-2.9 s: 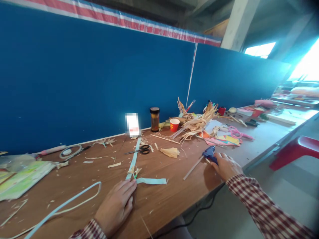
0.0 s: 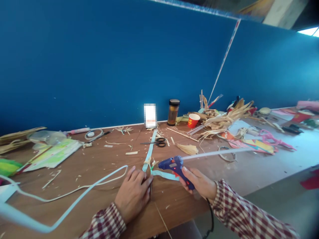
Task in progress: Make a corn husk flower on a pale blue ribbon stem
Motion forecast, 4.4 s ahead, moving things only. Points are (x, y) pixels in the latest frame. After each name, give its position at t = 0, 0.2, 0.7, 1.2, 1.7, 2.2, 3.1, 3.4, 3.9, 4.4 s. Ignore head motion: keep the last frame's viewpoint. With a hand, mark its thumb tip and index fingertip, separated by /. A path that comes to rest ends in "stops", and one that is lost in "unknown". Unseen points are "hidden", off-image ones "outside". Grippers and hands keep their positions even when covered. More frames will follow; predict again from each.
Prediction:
blue hot glue gun: (175, 165) (174, 166) (172, 166) (169, 166) stops

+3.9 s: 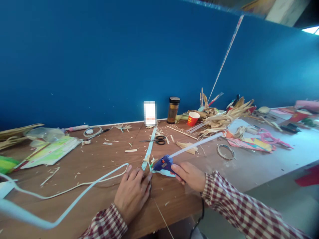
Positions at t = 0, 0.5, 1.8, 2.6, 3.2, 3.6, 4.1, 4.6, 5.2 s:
left hand: (150, 184)/(153, 174) (149, 183)/(153, 174) (152, 185)/(153, 175) (149, 188)/(151, 181) (149, 189)/(150, 185) stops

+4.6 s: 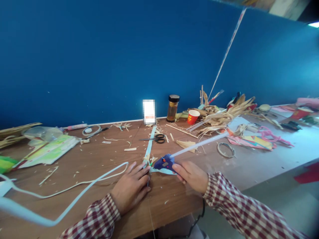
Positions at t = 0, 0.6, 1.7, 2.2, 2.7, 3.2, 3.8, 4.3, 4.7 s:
blue hot glue gun: (166, 162) (165, 162) (219, 148) (231, 151) stops
left hand: (149, 187)/(149, 184) (148, 187)/(149, 183) (148, 187)/(149, 183) (148, 187)/(148, 183) (147, 187)/(148, 184) (148, 186)/(149, 182) (148, 186)/(148, 183) (149, 170)/(147, 174) (152, 166)/(149, 166)
right hand: (173, 164)/(180, 179) (172, 164)/(179, 179) (226, 158)/(225, 151) (236, 158)/(239, 151) (156, 161)/(158, 163) (149, 164)/(150, 156) (149, 164)/(149, 161) (150, 164)/(151, 159) (150, 164)/(151, 157)

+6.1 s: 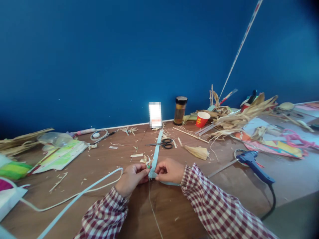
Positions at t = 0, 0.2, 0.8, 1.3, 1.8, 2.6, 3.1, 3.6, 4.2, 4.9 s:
corn husk flower on wire stem: (148, 165) (149, 166) (149, 166) (150, 168) (150, 167) (148, 162) (150, 162) (149, 161) (147, 162) (150, 156)
short pale blue ribbon: (158, 177) (155, 175) (154, 174) (154, 176) (150, 182) (142, 195) (150, 191) (154, 190) (148, 188) (148, 177)
left hand: (153, 170)/(151, 170) (153, 171)/(151, 171) (153, 170)/(150, 173) (154, 171)/(151, 173) (151, 171)/(151, 176) (150, 164)/(149, 168) (154, 167)/(151, 165) (152, 164)/(149, 164) (152, 168)/(149, 165) (149, 162)/(144, 158)
right hand: (156, 179)/(156, 177) (158, 175)/(157, 177) (158, 175)/(154, 176) (158, 177)/(155, 178) (147, 187)/(151, 185) (153, 167)/(153, 170) (152, 168)/(154, 172) (151, 167)/(154, 170) (149, 171)/(152, 175) (150, 165)/(153, 169)

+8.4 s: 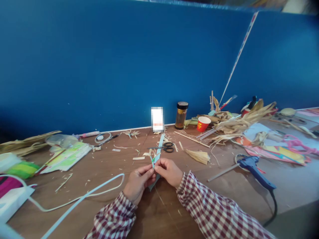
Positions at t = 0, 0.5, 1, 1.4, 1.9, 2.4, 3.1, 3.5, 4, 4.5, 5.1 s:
short pale blue ribbon: (154, 182) (156, 182) (156, 182) (158, 182) (157, 182) (158, 182) (158, 182) (158, 182) (154, 168) (159, 164) (156, 164)
left hand: (156, 170)/(155, 166) (156, 169)/(155, 167) (155, 169)/(154, 166) (154, 168)/(154, 165) (154, 168)/(147, 168) (155, 168)/(152, 167) (155, 169)/(153, 166) (155, 169)/(153, 166) (153, 167)/(151, 166) stops
right hand: (154, 168)/(155, 170) (155, 167)/(155, 171) (154, 167)/(153, 171) (155, 164)/(155, 168) (155, 165)/(155, 168) (155, 164)/(155, 169) (155, 165)/(154, 169) (154, 166)/(155, 169) (155, 165)/(156, 168) (171, 150)/(166, 153) (163, 156)/(160, 156)

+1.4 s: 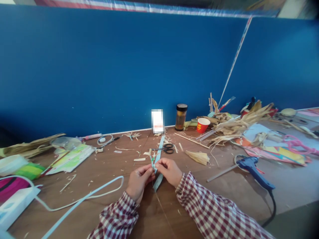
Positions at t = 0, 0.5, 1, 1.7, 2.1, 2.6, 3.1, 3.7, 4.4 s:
corn husk flower on wire stem: (153, 161) (153, 160) (152, 160) (152, 160) (151, 160) (149, 160) (147, 160) (148, 159) (143, 158)
short pale blue ribbon: (158, 182) (157, 182) (158, 182) (158, 182) (158, 182) (154, 169) (159, 165) (157, 165) (156, 162)
left hand: (155, 169)/(154, 165) (154, 169)/(147, 169) (155, 168)/(153, 167) (156, 169)/(153, 167) (155, 169)/(153, 167) (153, 168)/(152, 166) (152, 168)/(150, 166) (152, 167)/(151, 165) (148, 165)/(147, 165)
right hand: (156, 165)/(156, 168) (155, 166)/(156, 169) (155, 165)/(155, 170) (155, 166)/(155, 170) (155, 166)/(155, 170) (155, 166)/(156, 169) (171, 151)/(166, 154) (163, 157)/(160, 157) (137, 135)/(140, 129)

